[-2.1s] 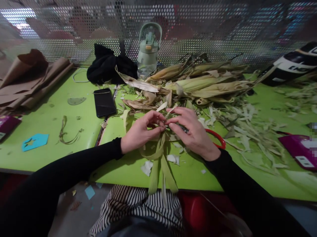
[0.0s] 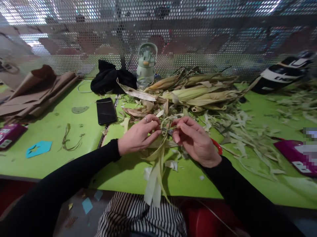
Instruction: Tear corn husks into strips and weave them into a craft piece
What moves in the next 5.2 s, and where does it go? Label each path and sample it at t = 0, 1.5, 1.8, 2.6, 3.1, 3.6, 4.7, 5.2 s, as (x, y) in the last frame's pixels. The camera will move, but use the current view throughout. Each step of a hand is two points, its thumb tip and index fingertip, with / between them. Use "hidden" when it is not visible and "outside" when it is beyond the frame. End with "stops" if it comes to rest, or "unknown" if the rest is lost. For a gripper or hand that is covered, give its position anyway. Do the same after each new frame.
bundle of pale green corn husk strips: (158, 165) (178, 154) (170, 164) (145, 153) (131, 150) (136, 146) (142, 127) (123, 109)
scissors with red and yellow handles: (211, 144) (211, 144) (211, 144) (211, 144) (211, 144) (198, 152) (231, 128) (210, 129)
right hand: (179, 122)/(177, 126) (190, 114)/(191, 121) (187, 117)/(187, 124) (174, 131)/(173, 130) (175, 136)/(168, 131) (185, 136)/(179, 140) (238, 140)/(233, 136) unknown

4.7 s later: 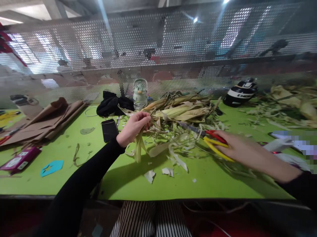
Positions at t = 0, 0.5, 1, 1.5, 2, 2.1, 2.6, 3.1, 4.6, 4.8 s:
bundle of pale green corn husk strips: (139, 140) (124, 127) (131, 132) (133, 130) (135, 132) (135, 132) (134, 133) (136, 131) (136, 128) (137, 125)
scissors with red and yellow handles: (207, 136) (190, 138) (170, 140) (162, 139) (160, 137) (159, 137) (163, 137) (159, 140) hidden (163, 142)
left hand: (151, 117)/(151, 118) (130, 102)/(129, 102) (142, 108)/(140, 107) (140, 108)/(139, 107) (145, 112)/(143, 110) (145, 112)/(143, 111) (144, 112)/(142, 111) (144, 112)/(141, 111) (142, 111)/(141, 111) (137, 105)/(136, 104)

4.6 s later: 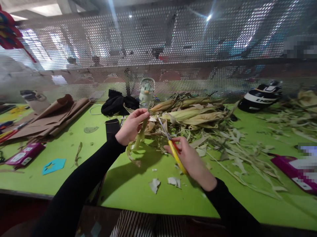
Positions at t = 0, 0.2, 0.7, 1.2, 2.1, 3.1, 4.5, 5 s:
bundle of pale green corn husk strips: (142, 132) (142, 129) (183, 123) (180, 124) (169, 124) (160, 119) (166, 134) (161, 126)
scissors with red and yellow handles: hidden (170, 148) (175, 156) stops
left hand: (149, 113)/(148, 113) (143, 107)/(143, 106) (163, 120)/(161, 121) (175, 145)/(171, 145) (168, 139)/(168, 141) (164, 134)/(161, 137) (169, 143)/(166, 141) (166, 137)/(165, 137)

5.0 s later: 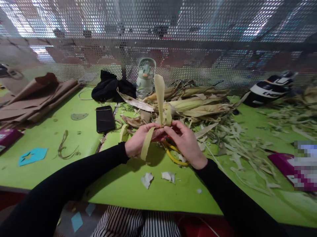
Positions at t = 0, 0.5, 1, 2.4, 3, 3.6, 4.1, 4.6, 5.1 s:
bundle of pale green corn husk strips: (160, 115) (169, 126) (168, 125) (167, 130) (165, 128) (162, 122) (167, 115) (162, 128) (169, 127)
left hand: (166, 129)/(164, 128) (161, 129)/(163, 130) (165, 131)/(163, 128) (167, 130)/(161, 125) (166, 132)/(162, 129) (159, 122)/(156, 118) (169, 129)/(165, 127) (167, 141)/(167, 143) (167, 135)/(167, 138)
right hand: (164, 126)/(165, 127) (167, 126)/(165, 126) (165, 126)/(167, 125) (171, 121)/(174, 123) (165, 134)/(162, 129) (181, 121)/(174, 129) (175, 121)/(168, 127) (161, 133)/(161, 131) (166, 132)/(168, 130)

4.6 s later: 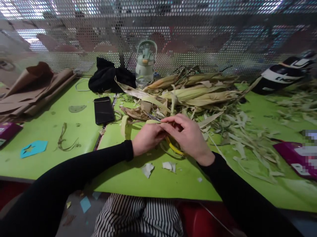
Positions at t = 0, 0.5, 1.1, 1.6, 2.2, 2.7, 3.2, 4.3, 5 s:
bundle of pale green corn husk strips: (163, 118) (172, 116) (173, 114) (169, 112) (169, 118) (173, 123) (174, 126) (162, 122) (174, 127)
left hand: (169, 132)/(169, 134) (169, 126)/(168, 128) (168, 121)/(171, 121) (162, 114)/(162, 111) (165, 118)/(164, 115) (172, 132)/(171, 129) (172, 127)/(167, 125) (165, 128)/(163, 129) (171, 129)/(166, 125)
right hand: (162, 123)/(162, 121) (168, 122)/(170, 120) (169, 119)/(172, 118) (165, 119)/(166, 123) (158, 130)/(161, 139) (180, 114)/(179, 121) (169, 120)/(172, 129) (165, 123)/(170, 124) (165, 124)/(170, 122)

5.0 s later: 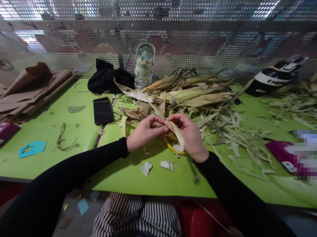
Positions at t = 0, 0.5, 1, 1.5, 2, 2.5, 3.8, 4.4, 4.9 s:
bundle of pale green corn husk strips: (171, 126) (166, 121) (166, 129) (169, 135) (164, 130) (162, 126) (165, 122) stops
left hand: (168, 129)/(164, 125) (169, 125)/(166, 123) (168, 131)/(166, 134) (171, 138)/(168, 142) (169, 134)/(166, 137) (168, 130)/(166, 131) (165, 128)/(167, 126) stops
right hand: (162, 124)/(167, 122) (167, 118)/(166, 123) (181, 115)/(170, 124) (195, 105)/(187, 110) (172, 122)/(171, 128) (168, 123)/(167, 126) (168, 123)/(170, 126) (166, 122)/(167, 126) (167, 124)/(166, 126)

